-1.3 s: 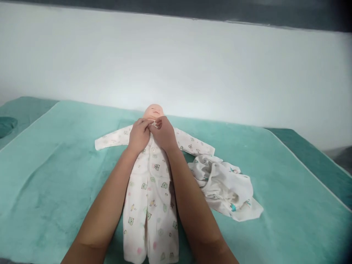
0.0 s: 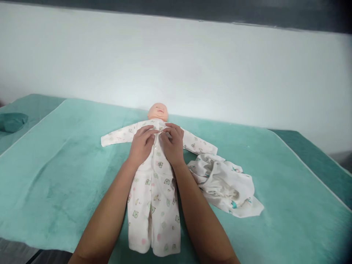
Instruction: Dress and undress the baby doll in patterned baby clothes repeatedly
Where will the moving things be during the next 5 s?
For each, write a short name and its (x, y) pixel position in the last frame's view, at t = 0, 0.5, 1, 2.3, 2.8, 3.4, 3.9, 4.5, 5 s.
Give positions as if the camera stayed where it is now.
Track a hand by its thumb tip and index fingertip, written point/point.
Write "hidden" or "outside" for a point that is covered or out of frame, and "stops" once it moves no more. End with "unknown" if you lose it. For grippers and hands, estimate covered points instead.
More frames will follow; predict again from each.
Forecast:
left hand: (153, 136)/(160, 132) (155, 148)/(158, 147) (158, 151)/(160, 149) (160, 148)/(160, 149) (162, 149)/(158, 149) (157, 149)/(158, 149) (156, 150)/(159, 149) (159, 148)/(156, 148) (117, 138)/(112, 130)
right hand: (166, 134)/(163, 134) (163, 142)/(159, 143) (164, 145)/(160, 142) (165, 147)/(160, 140) (165, 147)/(161, 142) (164, 147)/(162, 143) (162, 149)/(158, 147) (165, 144)/(160, 145) (177, 140)/(179, 137)

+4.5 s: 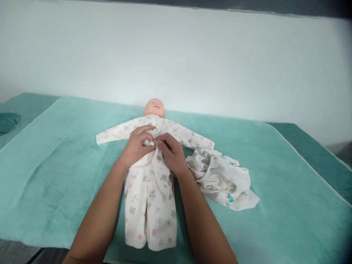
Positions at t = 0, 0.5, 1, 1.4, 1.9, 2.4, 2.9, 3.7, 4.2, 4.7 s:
baby doll: (152, 151) (152, 151) (152, 151) (152, 151) (152, 151) (152, 151) (153, 150) (164, 152) (153, 152) (155, 150)
baby top with pink and green print: (153, 138) (150, 137) (146, 136) (141, 136) (146, 134) (159, 133) (162, 135) (138, 145) (169, 137) (183, 152)
white baby top with teal print: (223, 180) (223, 180) (225, 180) (245, 182) stops
left hand: (154, 144)/(151, 145) (111, 136)/(106, 127) (134, 130)/(142, 125) (129, 128)/(134, 122) (119, 125)/(120, 126) (127, 128)/(126, 122) (123, 126)/(124, 123) (117, 129)/(121, 129) (108, 126)/(111, 120) (131, 128)/(132, 123)
right hand: (160, 140)/(155, 141) (173, 135)/(175, 133) (185, 147)/(189, 141) (157, 129)/(155, 124) (167, 117)/(165, 114) (132, 125)/(132, 123) (134, 129)/(133, 124) (155, 120)/(150, 114) (134, 130)/(134, 127) (179, 133)/(175, 124)

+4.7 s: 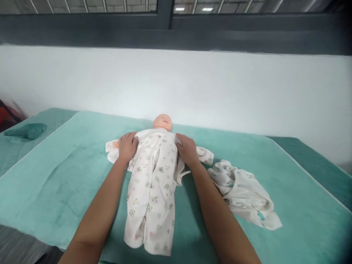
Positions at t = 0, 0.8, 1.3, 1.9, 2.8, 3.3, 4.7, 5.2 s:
baby doll: (156, 158) (155, 158) (148, 154) (145, 157) stops
baby top with pink and green print: (177, 157) (185, 161) (182, 160) (177, 165) stops
baby pants with pink and green print: (152, 193) (152, 193) (152, 193) (152, 193) (148, 196) (149, 198) (148, 203) (148, 208)
left hand: (135, 137)/(137, 133) (184, 144)/(186, 142) (167, 136)/(171, 133) (165, 139)/(166, 135) (141, 149)/(136, 152) (135, 165)/(133, 161) (135, 197)/(127, 195) (138, 227)/(134, 195)
right hand: (177, 143)/(174, 135) (189, 142)/(189, 137) (196, 145)/(195, 141) (198, 141)/(197, 137) (156, 146)/(162, 151) (162, 174)/(164, 165) unknown

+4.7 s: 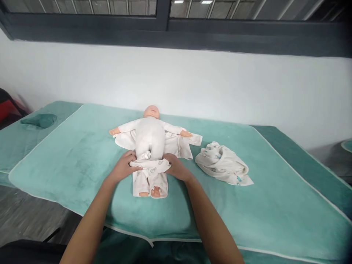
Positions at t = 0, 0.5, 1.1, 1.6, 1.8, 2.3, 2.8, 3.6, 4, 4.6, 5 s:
baby doll: (150, 136) (150, 136) (150, 136) (150, 136) (150, 136) (150, 136) (150, 136) (150, 136) (150, 136) (149, 136) (144, 131)
baby pants with pink and green print: (150, 175) (151, 178) (151, 192) (149, 205) (153, 207) (139, 254) (144, 209) (139, 191) (131, 161) (126, 176) (126, 176)
left hand: (141, 167)/(135, 166) (144, 186)/(141, 165) (146, 198)/(149, 178) (133, 222)/(130, 212) (137, 208)/(136, 203) unknown

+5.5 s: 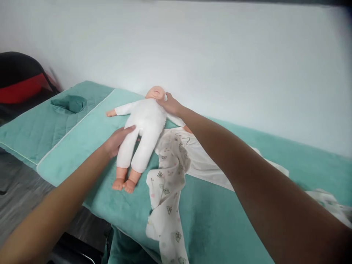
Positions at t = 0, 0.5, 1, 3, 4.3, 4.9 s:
baby top with pink and green print: (198, 157) (217, 167) outside hidden hidden hidden
baby pants with pink and green print: (168, 191) (167, 196) (181, 209) (185, 228) hidden hidden
white baby top with teal print: (327, 204) (327, 204) (327, 204) (327, 204) (327, 204) (344, 232)
left hand: (137, 125)/(141, 131) (152, 178)/(172, 178) (196, 185)/(208, 176) outside unknown
right hand: (155, 98)/(160, 95) (198, 132)/(201, 134) (212, 205)/(208, 202) outside/(206, 247) outside outside

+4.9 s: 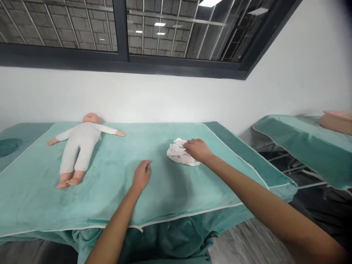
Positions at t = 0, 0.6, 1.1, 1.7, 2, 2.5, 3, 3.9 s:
white baby top with teal print: (184, 153) (193, 127) (139, 147) (123, 165) (124, 161) (119, 167) (126, 159) (135, 162)
left hand: (148, 167)/(153, 163) (153, 168)/(150, 160) (121, 149)/(122, 145) (109, 149)/(115, 143) (96, 147)/(95, 144) (92, 144)/(95, 140) (90, 148)/(88, 149) (126, 153)/(128, 149)
right hand: (188, 149)/(186, 148) (193, 95)/(192, 99) (148, 125)/(146, 122) (131, 156)/(128, 151) (141, 142)/(139, 144) (123, 147)/(120, 147) (157, 139)/(157, 139) (141, 153)/(137, 151)

